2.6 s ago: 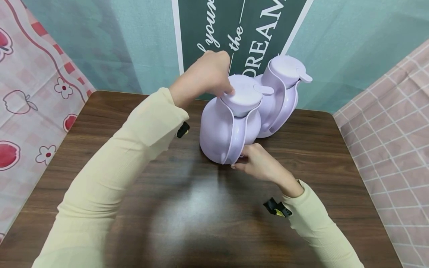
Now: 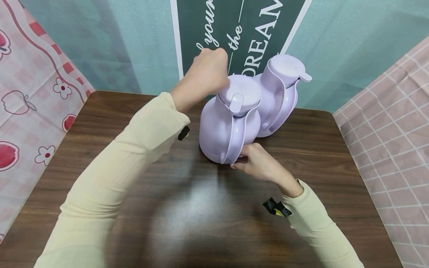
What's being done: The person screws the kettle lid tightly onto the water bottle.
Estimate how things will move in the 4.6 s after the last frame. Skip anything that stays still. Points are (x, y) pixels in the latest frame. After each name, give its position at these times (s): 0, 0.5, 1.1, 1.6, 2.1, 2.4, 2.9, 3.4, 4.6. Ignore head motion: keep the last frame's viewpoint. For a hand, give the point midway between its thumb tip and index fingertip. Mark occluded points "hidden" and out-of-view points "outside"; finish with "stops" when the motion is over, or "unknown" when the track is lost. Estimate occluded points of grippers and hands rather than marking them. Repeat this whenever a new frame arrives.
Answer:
left hand: (225, 76) (231, 76) (225, 77) (230, 71) (223, 79) (229, 80) (237, 66) (234, 61) unknown

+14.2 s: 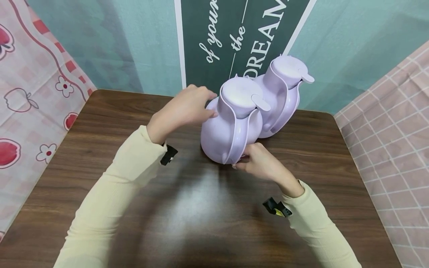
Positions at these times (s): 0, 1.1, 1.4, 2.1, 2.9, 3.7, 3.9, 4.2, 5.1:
left hand: (221, 107) (209, 142) (210, 148) stops

